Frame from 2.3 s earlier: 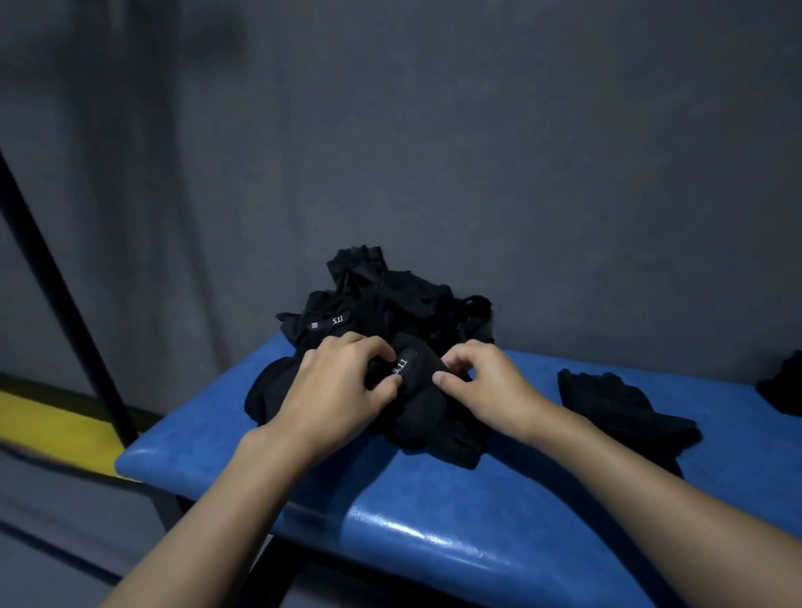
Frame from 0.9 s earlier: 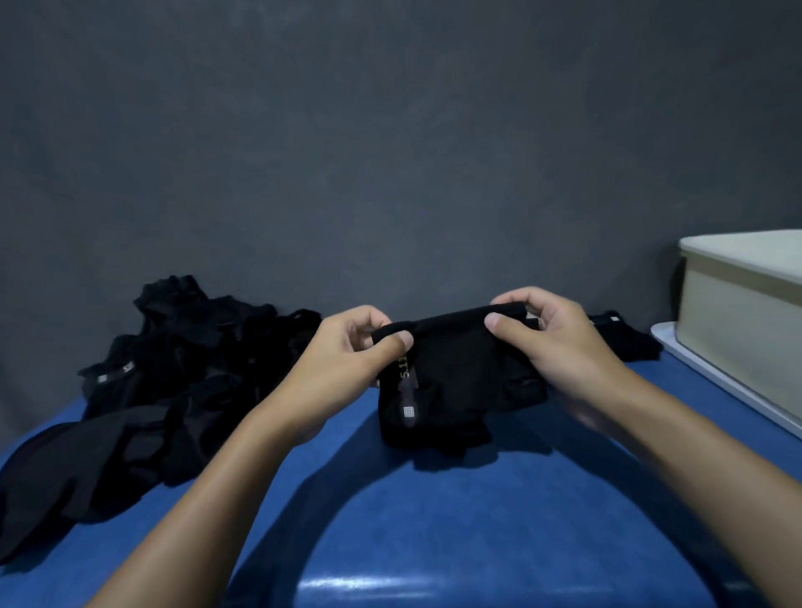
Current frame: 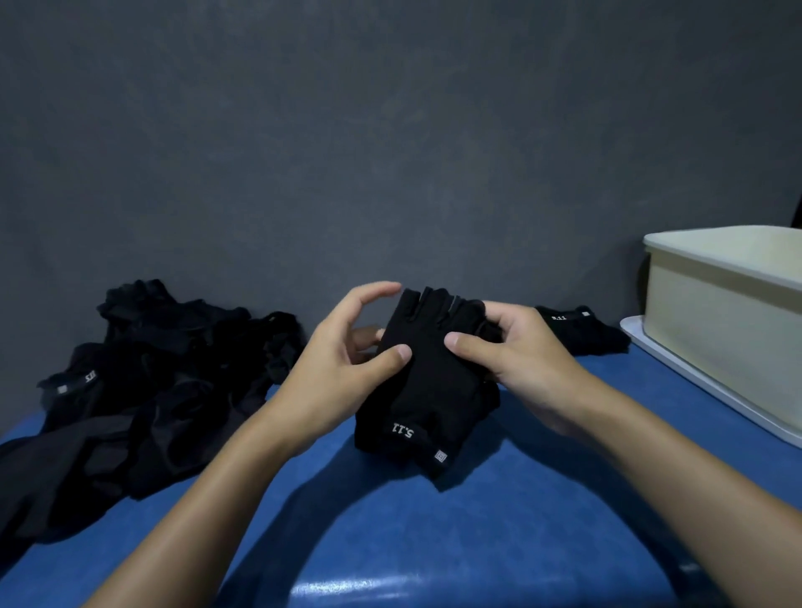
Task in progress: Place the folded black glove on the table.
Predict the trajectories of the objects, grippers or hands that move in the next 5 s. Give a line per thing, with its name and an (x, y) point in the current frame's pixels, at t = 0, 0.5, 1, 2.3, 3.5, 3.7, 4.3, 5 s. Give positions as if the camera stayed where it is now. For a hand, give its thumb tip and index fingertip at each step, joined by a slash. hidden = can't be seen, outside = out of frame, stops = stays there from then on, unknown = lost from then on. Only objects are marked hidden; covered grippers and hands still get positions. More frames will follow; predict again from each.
black fingerless glove with 5.11 label: (429, 379) (416, 360) (416, 354) (406, 395) (404, 399) (399, 398) (412, 396) (410, 393)
black fingerless glove: (376, 443) (376, 443) (376, 443) (376, 443) (402, 441) (400, 439) (412, 438) (420, 441)
left hand: (404, 349)/(407, 298) (385, 335)/(400, 305) (393, 363)/(394, 302) (378, 387)/(377, 368) (380, 388)/(393, 381) (382, 437)/(391, 408) (391, 384)/(404, 372) (405, 416)/(406, 382)
right hand: (450, 336)/(439, 330) (450, 358)/(444, 355) (453, 361)/(458, 344) (450, 375)/(440, 369) (422, 384)/(419, 375) (423, 441)/(417, 414) (455, 382)/(444, 376) (454, 370)/(439, 361)

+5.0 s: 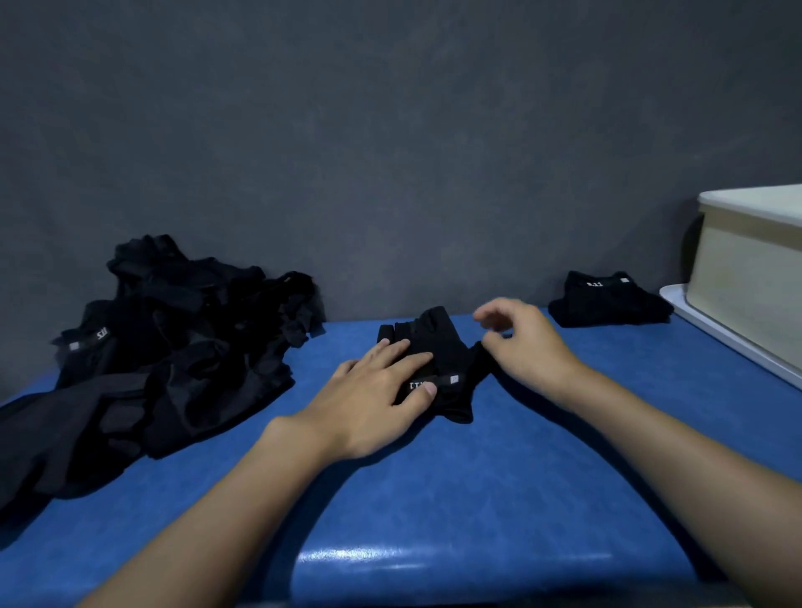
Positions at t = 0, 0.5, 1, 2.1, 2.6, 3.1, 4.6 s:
black fingerless glove with 5.11 label: (436, 359) (425, 363) (425, 367) (426, 365) (422, 365) (440, 382) (533, 379)
black fingerless glove: (449, 409) (431, 409) (433, 412) (434, 410) (423, 406) hidden hidden
left hand: (431, 383)/(430, 347) (397, 355)/(394, 339) (396, 365)/(406, 337) (408, 385)/(423, 361) (398, 417)/(417, 367) (396, 374)/(411, 359) (501, 394)/(492, 354)
right hand: (483, 337)/(467, 326) (445, 351)/(445, 335) (446, 350)/(442, 336) (455, 420)/(447, 385) (457, 383)/(445, 386) (459, 344)/(453, 374) (535, 407)/(524, 330)

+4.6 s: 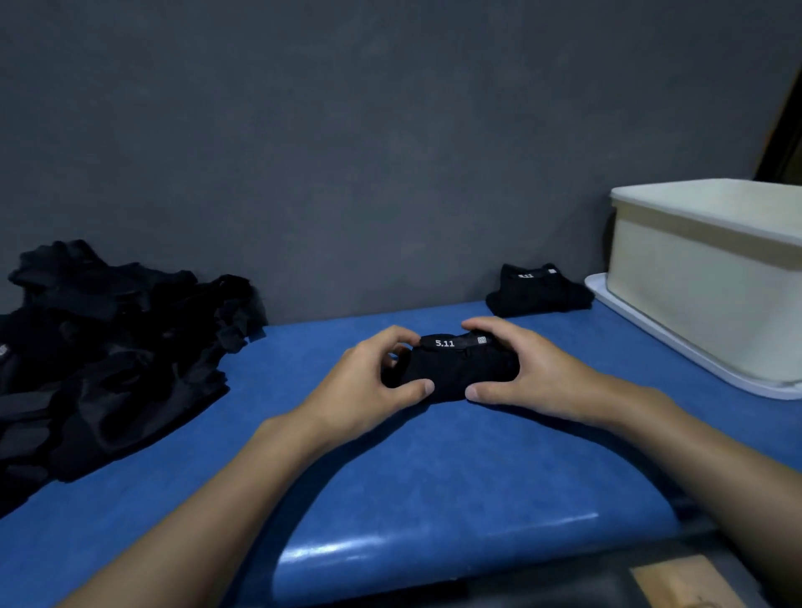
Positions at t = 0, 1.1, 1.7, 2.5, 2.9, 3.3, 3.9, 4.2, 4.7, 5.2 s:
black fingerless glove with 5.11 label: (454, 367) (519, 327) (512, 324) (583, 324) stops
black fingerless glove with grey palm: hidden hidden hidden (122, 310) (93, 303) (106, 293) (245, 296) (345, 346) (358, 387) (360, 379)
left hand: (434, 385)/(425, 347) (554, 337)/(530, 303) (485, 342)/(467, 314) (106, 331)/(88, 297) (87, 319)/(72, 284) (86, 292)/(50, 252) (201, 260)/(170, 246) (308, 315)/(300, 291) (319, 372)/(321, 361) (314, 391)/(326, 363)
right hand: (463, 394)/(454, 322) (580, 349)/(584, 302) (530, 350)/(526, 300) (170, 335)/(168, 302) (100, 321)/(99, 289) (112, 249)/(99, 249) (257, 215)/(259, 231) (340, 267)/(338, 278) (377, 370)/(395, 355) (389, 354)/(396, 352)

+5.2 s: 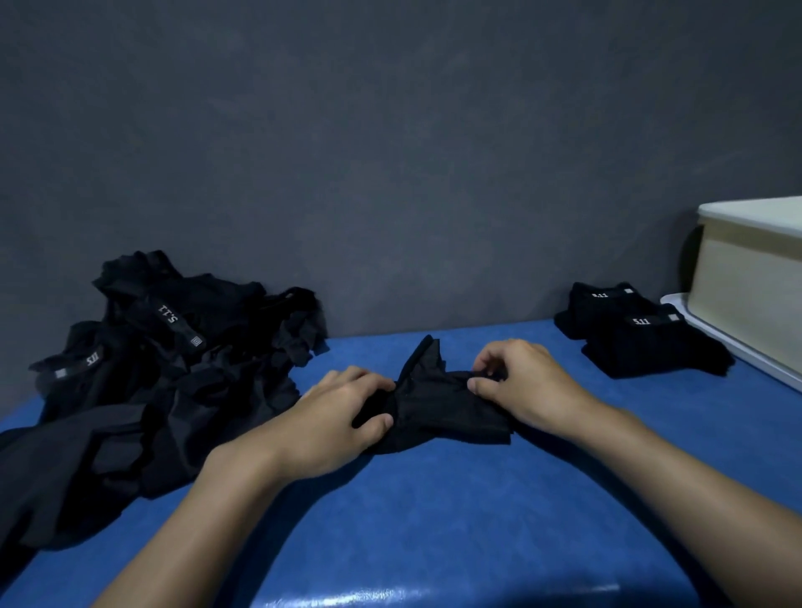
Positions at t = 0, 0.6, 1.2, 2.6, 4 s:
black fingerless glove with grey palm: (436, 401) (426, 407) (432, 430) (427, 408) (450, 437)
black fingerless glove with 5.11 label: (198, 316) (198, 316) (198, 316) (198, 316) (217, 316)
left hand: (391, 412)/(399, 382) (402, 423)/(392, 390) (414, 413)/(418, 382) (420, 433)/(399, 367) (172, 317)/(169, 287)
right hand: (465, 375)/(473, 373) (474, 405)/(461, 406) (434, 432)/(436, 390) (450, 426)/(451, 368) (216, 332)/(217, 310)

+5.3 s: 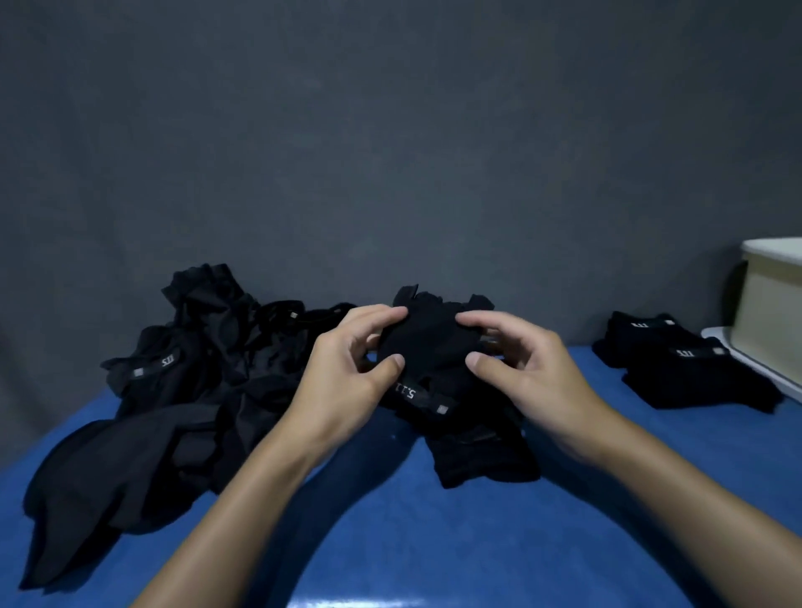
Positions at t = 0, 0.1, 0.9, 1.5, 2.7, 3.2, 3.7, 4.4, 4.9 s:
black fingerless glove with 5.11 label: (436, 357) (448, 364) (479, 370) (498, 383) (607, 447) (612, 448) (619, 451) (611, 449) (604, 450)
left hand: (397, 359)/(409, 313) (408, 361)/(422, 316) (498, 361)/(490, 336) (469, 335)/(498, 325) (540, 431)/(533, 392) (594, 473)/(578, 420) (605, 453)/(577, 390) (607, 476)/(570, 399) (599, 478)/(569, 407)
right hand: (468, 358)/(454, 320) (481, 359)/(462, 327) (545, 390)/(511, 287) (546, 360)/(556, 353) (645, 470)/(628, 428) (670, 512)/(679, 512) (650, 464)/(637, 406) (612, 462)/(598, 377) (618, 477)/(603, 389)

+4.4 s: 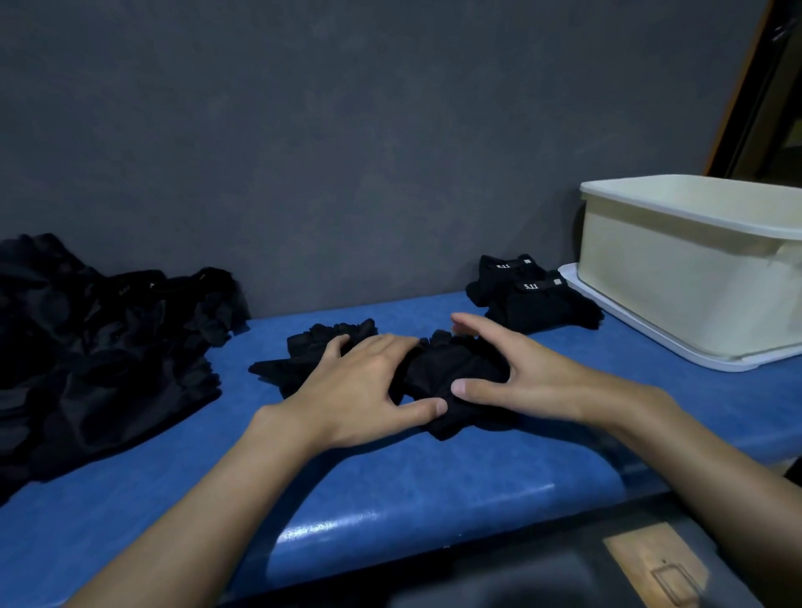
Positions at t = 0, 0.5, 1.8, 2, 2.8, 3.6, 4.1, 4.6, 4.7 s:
black fingerless glove with 5.11 label: (456, 376) (449, 377) (434, 372) stops
black fingerless glove with grey palm: (138, 392) (138, 392) (138, 392) (138, 392) (167, 379) (204, 335) (285, 345) (309, 392) (283, 407)
left hand: (445, 399)/(426, 338) (437, 401)/(423, 344) (232, 379)/(245, 347) (157, 376)/(173, 352) (77, 316)/(90, 315) (89, 287)/(103, 300) (219, 280)/(233, 283) (261, 330)/(267, 326) (240, 338)/(248, 346)
right hand: (450, 386)/(447, 314) (450, 398)/(454, 324) (332, 387)/(325, 329) (243, 374)/(237, 331) (102, 346)/(100, 321) (141, 289)/(146, 283) (272, 304)/(262, 275) (305, 316)/(302, 322) (324, 319)/(312, 315)

